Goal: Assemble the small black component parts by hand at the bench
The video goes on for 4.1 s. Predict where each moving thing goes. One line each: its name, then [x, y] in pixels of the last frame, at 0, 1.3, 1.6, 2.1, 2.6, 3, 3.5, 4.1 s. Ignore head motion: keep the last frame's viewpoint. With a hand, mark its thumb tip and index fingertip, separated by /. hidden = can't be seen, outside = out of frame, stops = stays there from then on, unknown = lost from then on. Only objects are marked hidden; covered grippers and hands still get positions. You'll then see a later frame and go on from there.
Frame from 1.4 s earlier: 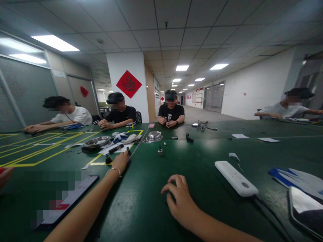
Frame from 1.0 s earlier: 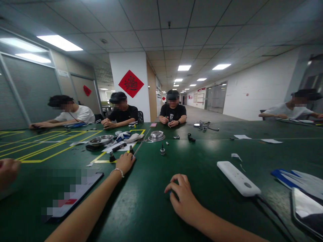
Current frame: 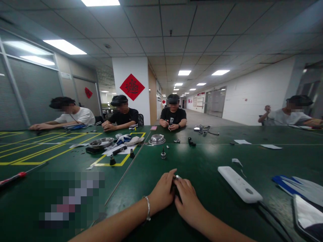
right hand: [179, 198]/[171, 183] [183, 176]/[180, 174] [178, 181]/[175, 180] [179, 181]/[176, 179] [180, 181]/[178, 179] [183, 176]/[178, 171] [179, 183]/[175, 178] [180, 183]/[177, 177]

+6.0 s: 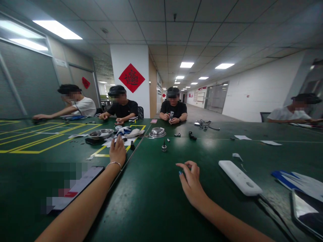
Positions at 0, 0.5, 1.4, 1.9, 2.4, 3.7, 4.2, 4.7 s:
small black knob-shaped component: [133, 146] hidden hidden [139, 149] [148, 160] [176, 176] [165, 166] [166, 167]
left hand: [126, 148]/[126, 141] [135, 149]/[134, 142] [139, 152]/[140, 150] [141, 153]/[141, 152] [151, 160]/[152, 158] [173, 176]/[176, 167] [164, 168]/[166, 163] [168, 171]/[168, 156]
right hand: [182, 173]/[177, 165] [182, 173]/[177, 165] [181, 176]/[175, 170] [180, 177]/[174, 173] [181, 179]/[174, 175] [178, 184]/[172, 172] [176, 188]/[169, 180] [179, 180]/[175, 178]

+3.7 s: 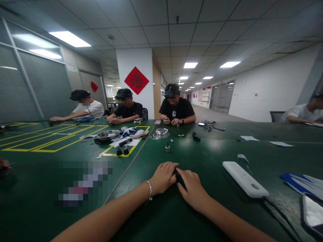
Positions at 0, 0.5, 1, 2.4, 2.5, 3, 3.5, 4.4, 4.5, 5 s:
small black knob-shaped component: [177, 175] [167, 165] [168, 166] [177, 176] [177, 175] [176, 176] [176, 176] [177, 176] stops
left hand: [176, 176]/[179, 167] [167, 168]/[169, 163] [170, 170]/[171, 156] [181, 184]/[184, 168] [181, 183]/[183, 168] [180, 184]/[183, 167] [179, 184]/[185, 169] [180, 185]/[184, 166] stops
right hand: [180, 183]/[175, 172] [178, 186]/[171, 179] [181, 179]/[177, 178] [185, 177]/[180, 168] [185, 176]/[180, 167] [182, 177]/[178, 173] [182, 177]/[183, 177] [180, 176]/[180, 173] [181, 176]/[179, 173] [185, 170]/[185, 162]

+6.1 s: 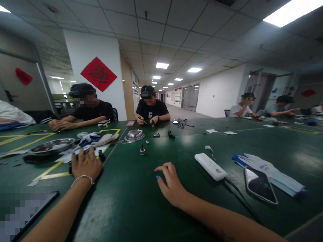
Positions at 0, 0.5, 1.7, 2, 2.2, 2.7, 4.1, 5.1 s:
small black knob-shaped component: hidden hidden [139, 169] [157, 179] [154, 180] [148, 187] [145, 191] [148, 191]
left hand: [97, 158]/[92, 150] [93, 163]/[94, 152] [142, 172]/[144, 167] [157, 183]/[161, 172] [152, 186]/[157, 172] [151, 191]/[153, 182] [155, 197]/[153, 172] [155, 196]/[156, 173]
right hand: [160, 179]/[155, 172] [160, 183]/[153, 178] [160, 186]/[153, 185] [163, 183]/[157, 175] [163, 185]/[157, 177] [160, 182]/[155, 176] [156, 189]/[150, 175] [158, 188]/[151, 178]

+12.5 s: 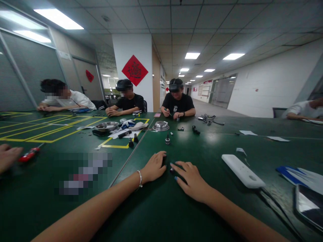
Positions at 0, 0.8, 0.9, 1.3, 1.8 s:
small black knob-shaped component: [164, 159] [173, 171] stops
left hand: [165, 167]/[167, 155] [176, 176]/[178, 170] [177, 177]/[179, 170] [178, 177]/[179, 161] [177, 177]/[178, 156]
right hand: [178, 178]/[171, 167] [192, 171]/[185, 167] [190, 169]/[184, 165] [180, 170]/[177, 164] [178, 171]/[176, 165]

